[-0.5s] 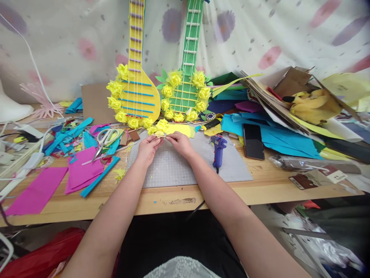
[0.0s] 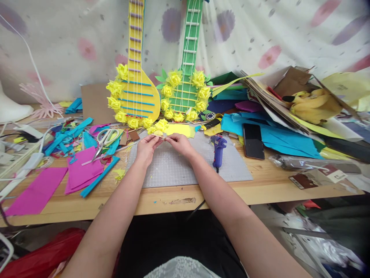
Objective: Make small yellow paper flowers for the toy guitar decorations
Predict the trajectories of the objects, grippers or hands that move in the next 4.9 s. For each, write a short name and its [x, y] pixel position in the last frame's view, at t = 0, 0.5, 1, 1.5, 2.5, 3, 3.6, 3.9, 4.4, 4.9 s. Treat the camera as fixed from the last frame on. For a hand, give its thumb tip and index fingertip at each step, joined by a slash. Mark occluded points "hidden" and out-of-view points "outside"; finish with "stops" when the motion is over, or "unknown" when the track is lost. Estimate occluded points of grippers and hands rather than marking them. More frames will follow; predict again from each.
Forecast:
left hand: [160, 136]/[159, 136] [157, 135]/[154, 136] [155, 133]/[151, 136] [156, 136]/[153, 135] [159, 134]/[155, 135] [154, 134]/[154, 134] [152, 135]/[151, 135] [153, 134]/[151, 135] [155, 134]/[153, 136] [157, 135]/[154, 135]

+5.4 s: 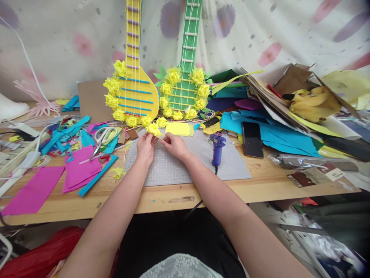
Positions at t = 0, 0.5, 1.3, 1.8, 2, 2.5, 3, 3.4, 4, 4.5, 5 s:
yellow paper petal strip: [153, 130] [151, 130] [152, 130] [158, 132] stops
thin wooden stick: [158, 139] [158, 139] [168, 131] [168, 134] [167, 133] [166, 131] [165, 129] [166, 130] [167, 131] [165, 128] [161, 127]
left hand: [153, 132]/[151, 132] [151, 133]/[143, 134] [150, 136]/[151, 133] [157, 137]/[159, 135] [155, 135]/[153, 134] [161, 137]/[156, 133] [158, 135]/[152, 134] [157, 135]/[149, 134] [158, 135]/[151, 134] [155, 134]/[149, 132] [154, 132]/[151, 133]
right hand: [161, 142]/[164, 143] [160, 142]/[163, 143] [168, 133]/[171, 135] [168, 133]/[174, 134] [173, 130]/[178, 131] [172, 130]/[178, 131] [165, 132]/[172, 133] [166, 131]/[173, 132] [167, 131]/[174, 132] [165, 131]/[172, 132] [164, 133]/[171, 134]

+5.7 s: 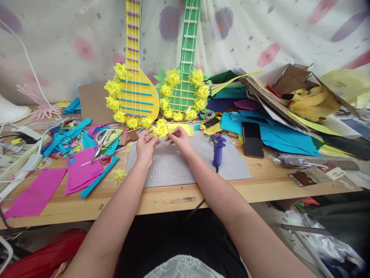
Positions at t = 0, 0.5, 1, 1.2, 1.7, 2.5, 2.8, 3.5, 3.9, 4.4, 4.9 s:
thin wooden stick: [165, 135] [161, 135] [160, 136] [160, 136] [157, 137] [159, 139] [160, 138] stops
left hand: [159, 136]/[153, 131] [154, 135]/[146, 131] [156, 138]/[148, 130] [156, 137]/[148, 131] [153, 136]/[144, 135] [153, 135]/[145, 138] [153, 138]/[146, 137] [153, 137]/[144, 140] [155, 137]/[149, 139] stops
right hand: [166, 133]/[174, 133] [163, 138]/[166, 137] [164, 137]/[165, 139] [164, 138]/[165, 140] [161, 140]/[162, 142] [160, 139]/[163, 142] [161, 139]/[164, 144] [160, 139]/[162, 140] [163, 137]/[164, 140] stops

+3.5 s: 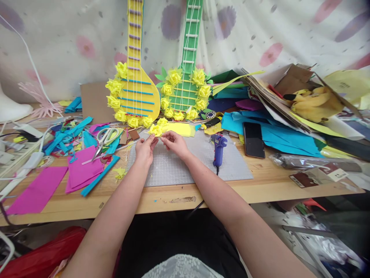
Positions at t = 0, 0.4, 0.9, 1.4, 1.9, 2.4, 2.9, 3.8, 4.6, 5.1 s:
yellow paper petal strip: [157, 130] [158, 131] [156, 131] [157, 131] [157, 131] [157, 131] [155, 132] [148, 130] [158, 131] [160, 129]
thin wooden stick: [160, 137] [163, 135] [162, 136] [163, 137] [161, 139] [161, 138] [160, 140] [159, 138] [166, 129] [167, 126]
left hand: [154, 136]/[145, 140] [156, 137]/[150, 138] [155, 136]/[146, 139] [154, 137]/[149, 137] [152, 134]/[147, 137] [154, 135]/[145, 136] [154, 136]/[144, 138] [143, 133]/[139, 134] [156, 135]/[152, 137] [164, 137]/[157, 135]
right hand: [160, 138]/[163, 139] [164, 136]/[165, 140] [162, 138]/[164, 142] [164, 139]/[166, 141] [163, 140]/[165, 143] [163, 140]/[165, 143] [160, 141]/[162, 144] [164, 141]/[164, 142] [167, 133]/[170, 134] [170, 131]/[172, 132]

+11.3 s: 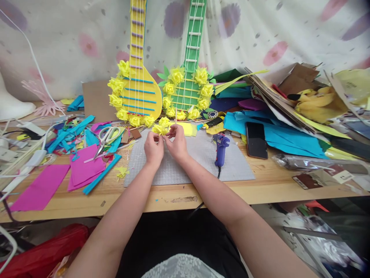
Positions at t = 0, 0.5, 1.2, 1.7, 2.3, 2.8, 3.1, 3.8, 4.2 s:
thin wooden stick: [176, 121] [179, 124] [174, 132] [158, 136] [162, 133] [160, 136] stops
left hand: [161, 136]/[159, 138] [162, 137]/[161, 139] [164, 135]/[164, 136] [159, 133]/[156, 133] [160, 135]/[157, 129] [157, 134]/[155, 131] [156, 133]/[152, 132] [155, 134]/[146, 136] [156, 135]/[150, 133]
right hand: [164, 136]/[169, 128] [169, 136]/[175, 129] [168, 134]/[173, 128] [165, 138]/[163, 138] [168, 135]/[167, 137] [164, 139]/[163, 140] [163, 138]/[165, 145] stops

